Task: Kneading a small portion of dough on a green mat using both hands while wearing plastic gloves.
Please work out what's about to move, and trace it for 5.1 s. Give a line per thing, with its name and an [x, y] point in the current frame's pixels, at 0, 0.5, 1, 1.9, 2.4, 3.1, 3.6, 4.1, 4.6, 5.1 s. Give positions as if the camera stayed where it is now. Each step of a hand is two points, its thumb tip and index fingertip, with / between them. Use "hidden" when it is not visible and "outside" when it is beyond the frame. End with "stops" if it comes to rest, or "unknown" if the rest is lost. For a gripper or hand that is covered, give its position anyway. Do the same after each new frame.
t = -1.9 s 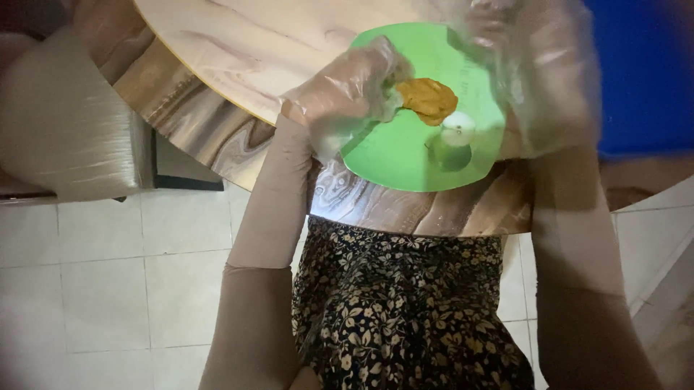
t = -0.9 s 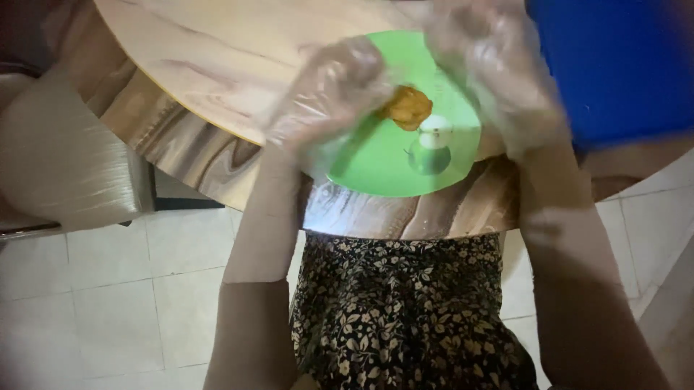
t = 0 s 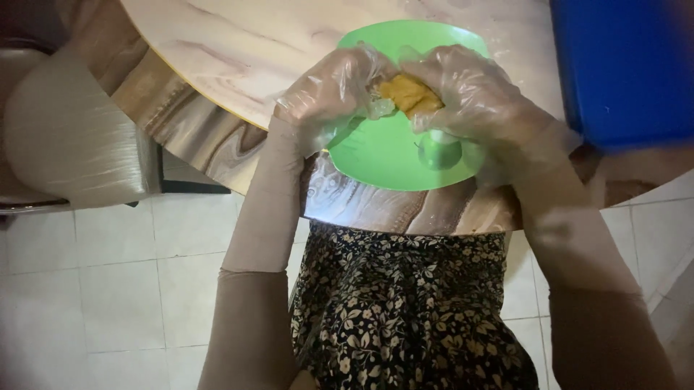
orange-brown dough: [410, 94] [412, 89] [414, 86] [420, 89] [423, 83] [423, 85] [424, 75] [424, 84] [426, 80] [430, 75]
left hand: [385, 100]/[392, 83] [367, 93]/[390, 87] [404, 116]/[397, 64] [405, 106]/[401, 85] [418, 96]/[425, 91] [412, 89]/[416, 88] [390, 95]/[404, 74] [309, 27]/[334, 4] [424, 48]/outside [421, 61]/outside
right hand: [416, 125]/[400, 63] [434, 82]/[426, 23] [438, 65]/[448, 30] [420, 56]/[427, 82] [439, 55]/[434, 66] [429, 62]/[431, 71] [417, 87]/[415, 64] [423, 107]/[420, 49] [392, 104]/[407, 62] [376, 130]/[374, 135]

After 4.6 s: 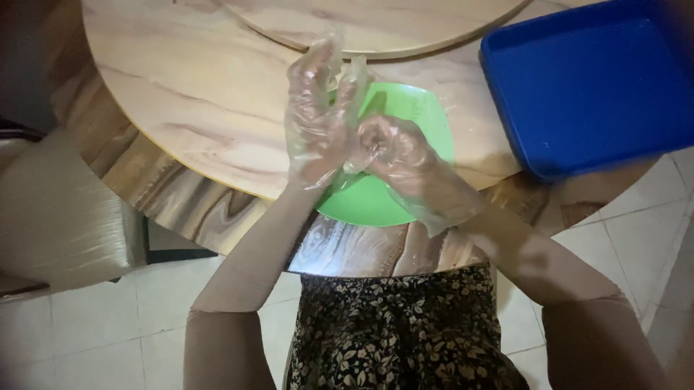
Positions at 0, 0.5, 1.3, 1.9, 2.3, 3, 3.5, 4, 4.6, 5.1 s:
orange-brown dough: [379, 139] [376, 138] [358, 146] [355, 145] [349, 146] [354, 145] [372, 144] [369, 141] stops
left hand: [376, 114]/[329, 53] [367, 128]/[352, 75] [346, 148]/[353, 137] [323, 119]/[331, 117] [320, 113]/[328, 129] [335, 142]/[337, 149] [367, 177]/[365, 129] [376, 159]/[375, 134] [357, 153]/[361, 137] [314, 106]/[331, 108]
right hand: [357, 160]/[361, 127] [345, 182]/[344, 187] [376, 142]/[368, 131] [363, 158]/[360, 110] [356, 185]/[345, 125] [363, 150]/[368, 132] [385, 181]/[370, 112] [383, 144]/[388, 134] [401, 152]/[393, 118] [387, 138]/[388, 132]

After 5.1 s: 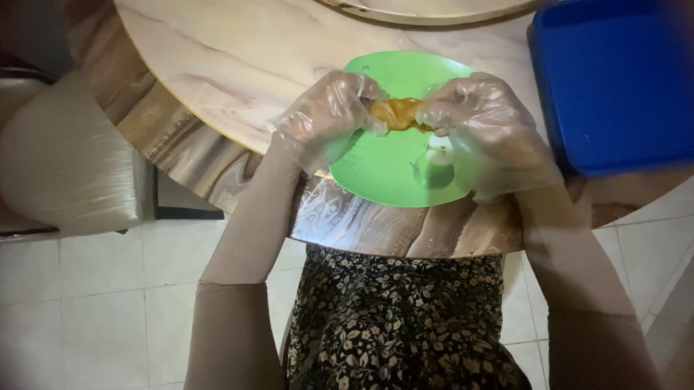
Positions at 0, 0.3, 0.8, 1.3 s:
orange-brown dough: [398, 114] [394, 118] [398, 115] [390, 128]
left hand: [342, 73]/[360, 76] [366, 89]/[379, 91] [390, 147]/[393, 99] [360, 126]/[362, 103]
right hand: [419, 114]/[421, 108] [412, 125]/[412, 112] [391, 135]/[400, 72] [373, 149]/[373, 117]

